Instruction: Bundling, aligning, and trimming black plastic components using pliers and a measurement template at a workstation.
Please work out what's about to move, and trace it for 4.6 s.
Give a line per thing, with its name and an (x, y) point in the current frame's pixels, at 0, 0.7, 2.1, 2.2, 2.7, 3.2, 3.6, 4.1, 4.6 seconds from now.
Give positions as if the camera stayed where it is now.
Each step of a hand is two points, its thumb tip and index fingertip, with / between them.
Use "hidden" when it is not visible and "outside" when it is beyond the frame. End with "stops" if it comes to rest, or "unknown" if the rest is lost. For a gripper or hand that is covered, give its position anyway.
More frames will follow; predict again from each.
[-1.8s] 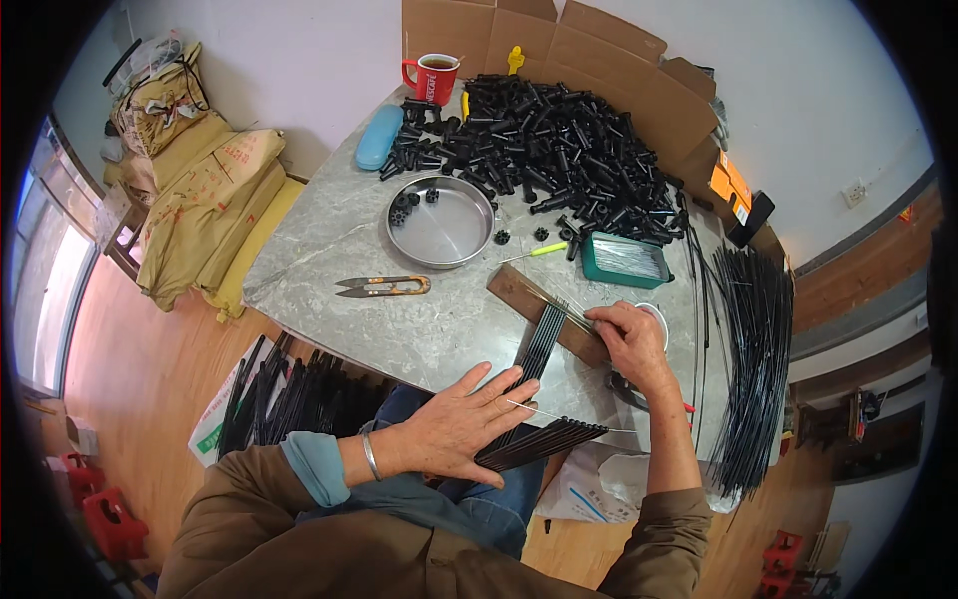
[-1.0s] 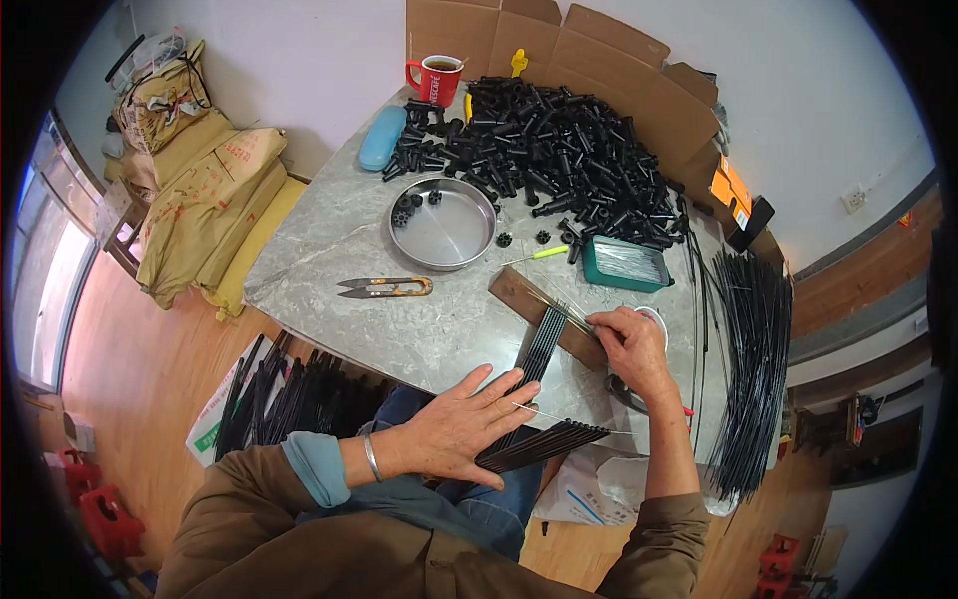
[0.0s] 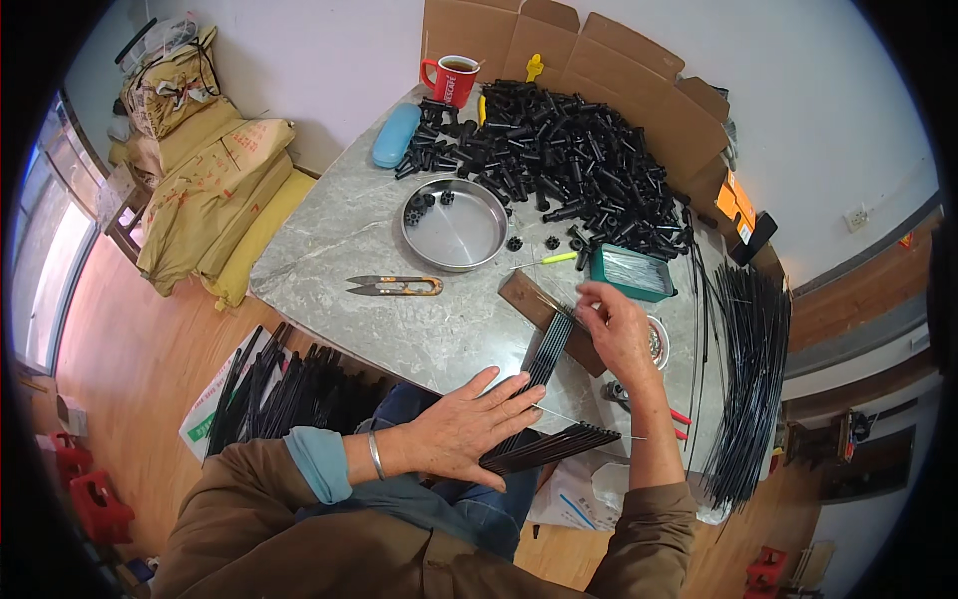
bundle of black umbrella ribs: (534, 383) (441, 325) (468, 435) (475, 447) (512, 509) (476, 529) (470, 520) (476, 513) (489, 498)
thin metal tying wire: (557, 305) hidden hidden hidden (542, 487) (514, 474) (520, 457) (541, 462) (529, 446)
left hand: (503, 486)/(535, 412) (514, 209)/(540, 191) (465, 477)/(474, 477) (492, 476)/(498, 474) (521, 500)/(523, 513) (520, 499)/(530, 459) (514, 484)/(529, 467) (507, 479)/(519, 449) (547, 183)/(553, 180)
right hand: (585, 313)/(583, 301) (460, 471)/(440, 451) (415, 504)/(416, 490) (412, 508)/(415, 500) (560, 488)/(545, 475) (573, 485)/(568, 465) (553, 479)/(550, 472) (488, 480)/(481, 462) (499, 465)/(487, 455)

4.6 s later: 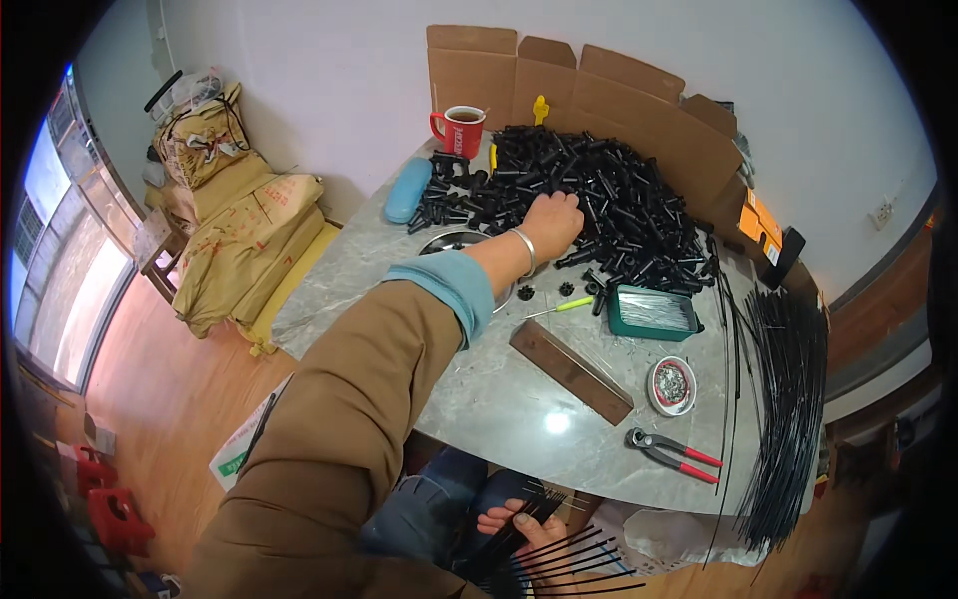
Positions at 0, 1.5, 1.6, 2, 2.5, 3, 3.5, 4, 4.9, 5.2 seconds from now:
bundle of black umbrella ribs: (506, 547) (482, 562) (479, 563) (474, 567) stops
black plastic umbrella runner: hidden (479, 471) (480, 472) (489, 465) (480, 458) (478, 453) (479, 453) (481, 457) (464, 485) (461, 480)
thin metal tying wire: (551, 496) (530, 501) (528, 500) (531, 505) (525, 502) (527, 501) (525, 500) (525, 502) (530, 504) (518, 500)
left hand: (565, 228)/(571, 224) (503, 481)/(509, 476) (500, 486)/(508, 480) (511, 482)/(522, 475) (506, 478)/(514, 466) (508, 472)/(512, 462) (506, 471)/(511, 461) (511, 480)/(510, 472) (493, 509)/(496, 492) (489, 501)/(491, 488)
right hand: (518, 514)/(507, 505) (508, 520)/(494, 516) (506, 521)/(491, 517) (500, 525)/(486, 521) (498, 522)/(487, 517) (495, 520)/(486, 519) (497, 520)/(489, 513) (494, 520)/(488, 512) stops

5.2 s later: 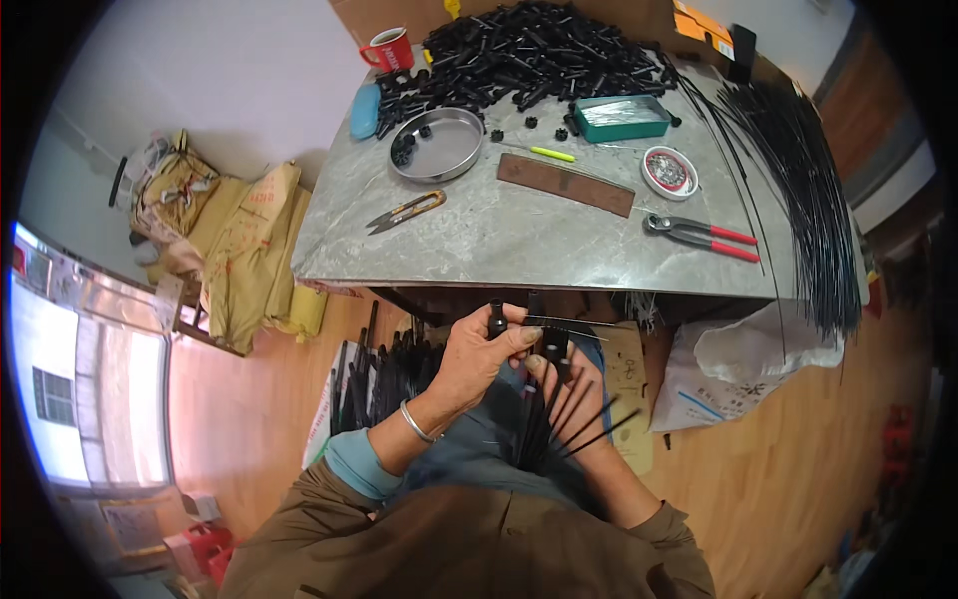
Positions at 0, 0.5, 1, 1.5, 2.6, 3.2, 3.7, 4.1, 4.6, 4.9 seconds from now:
black plastic umbrella runner: (497, 320) (494, 319) (492, 328) (495, 327) (547, 276) (551, 275) (556, 276) (548, 270) (543, 274) (544, 282)
left hand: (530, 331)/(529, 321) (527, 327)/(527, 313) (525, 333)/(524, 319) (520, 335)/(521, 322) (557, 273)/(572, 270) (566, 288)/(576, 275) (563, 294)/(578, 247) (557, 279)/(571, 238) (546, 273)/(566, 247) (542, 267)/(566, 249)
right hand: (537, 351)/(533, 343) (523, 362)/(531, 373) (520, 365)/(514, 371) (526, 361)/(522, 381) (543, 340)/(544, 335) (539, 335)/(539, 329) (543, 331)/(544, 328) stops

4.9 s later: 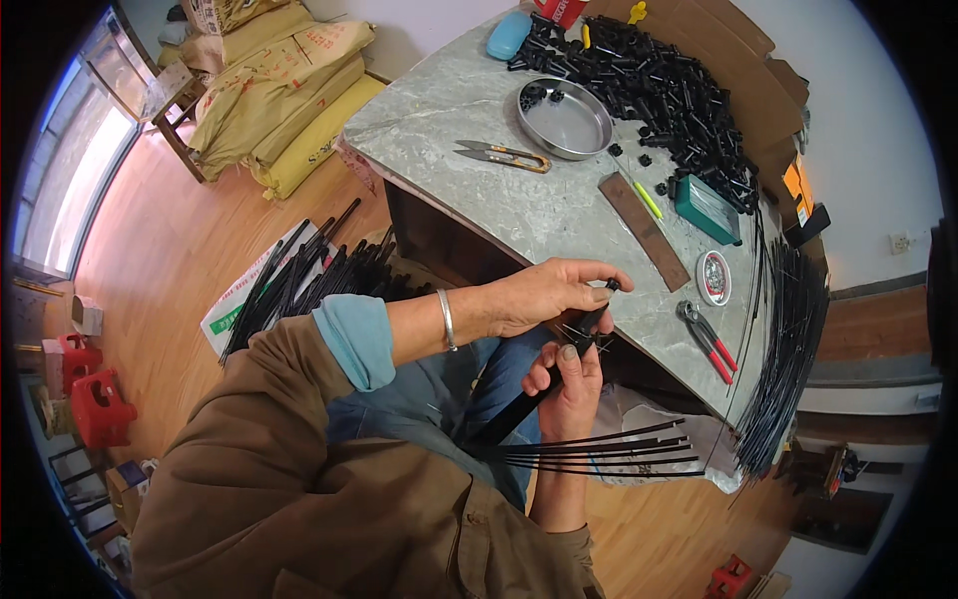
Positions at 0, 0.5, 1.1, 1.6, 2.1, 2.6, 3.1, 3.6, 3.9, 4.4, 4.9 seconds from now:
bundle of black umbrella ribs: (527, 404) (524, 405) (537, 401) (535, 405) (539, 412) (555, 410) (540, 377) (533, 376) (536, 384) (543, 393) (536, 386)
black plastic umbrella runner: (597, 305) (589, 305) (588, 316) (587, 313) (595, 330) (610, 331) (606, 312) (602, 308) (600, 313) (606, 325) (603, 311)
thin metal tying wire: (585, 335) (581, 336) (574, 346) (577, 346) (582, 357) (599, 359) (596, 343) (592, 340) (589, 350) (592, 358) (590, 343)
left hand: (608, 293)/(629, 289) (575, 346)/(575, 330) (570, 363)/(583, 340) (565, 350)/(580, 330) (570, 368)/(585, 346) (560, 355)/(600, 326) (577, 340)/(583, 306) (582, 343)/(586, 322) (575, 352)/(580, 328) (582, 367)/(585, 342) (580, 346)/(577, 314)
right hand: (571, 343)/(565, 335) (563, 345)/(558, 335) (550, 365)/(542, 364) (547, 369)/(539, 364) (551, 380)/(538, 365) (579, 377)/(567, 357) (567, 344)/(580, 319) (566, 350)/(592, 332) (561, 361)/(563, 367) (568, 369)/(558, 374) (563, 350)/(551, 364)

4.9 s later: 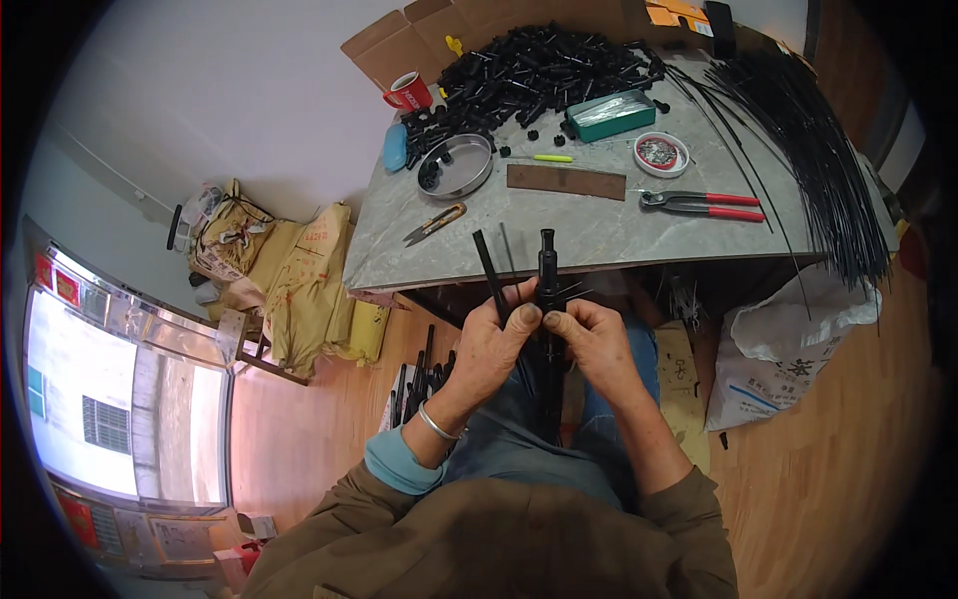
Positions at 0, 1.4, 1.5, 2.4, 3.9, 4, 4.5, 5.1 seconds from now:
black plastic umbrella runner: (548, 265) (550, 269) (550, 269) (542, 272) (545, 277) (551, 275) (560, 279) (557, 284)
thin metal tying wire: (561, 295) (566, 303) (566, 303) (564, 302) (558, 308) (565, 306) (571, 313) (571, 311)
left hand: (532, 302)/(536, 283) (542, 307)/(543, 289) (543, 307)/(544, 290) (539, 311)/(538, 292) (540, 310)/(551, 296) (542, 309)/(554, 295) (550, 319)/(557, 298) (543, 314)/(557, 303)

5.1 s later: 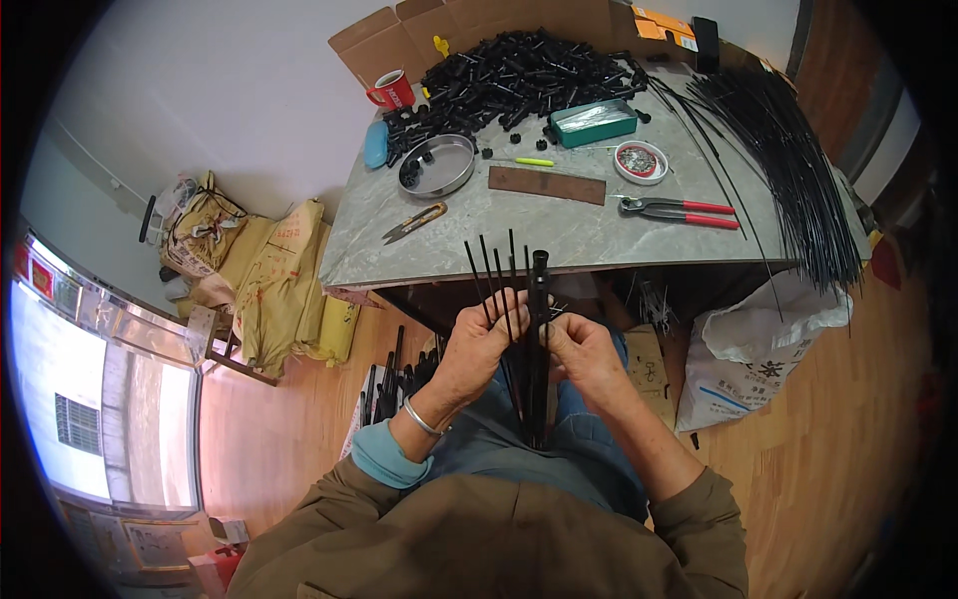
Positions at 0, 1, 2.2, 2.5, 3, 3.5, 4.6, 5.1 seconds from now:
bundle of black umbrella ribs: (531, 356) (540, 351) (548, 345) (549, 344) (545, 329) (514, 328) stops
black plastic umbrella runner: (540, 283) (537, 275) (572, 279) (577, 278) (557, 260) (518, 260) (515, 264) (518, 257)
red-handled cutting pliers: (677, 211) (677, 211) (677, 211) (677, 211) (677, 211) (677, 211) (668, 215) (641, 278)
left hand: (526, 312)/(540, 302) (539, 307)/(548, 289) (547, 297)/(578, 304) (547, 295)/(586, 307) (534, 285)/(565, 295) (500, 283)/(531, 294) (499, 291)/(528, 304) (499, 292)/(530, 301)
right hand: (540, 324)/(544, 344) (544, 317)/(552, 337) (550, 331)/(574, 318) (555, 331)/(579, 320) (547, 310)/(548, 295) (531, 303)/(533, 299) (681, 229)/(687, 216) (637, 306)/(653, 294)

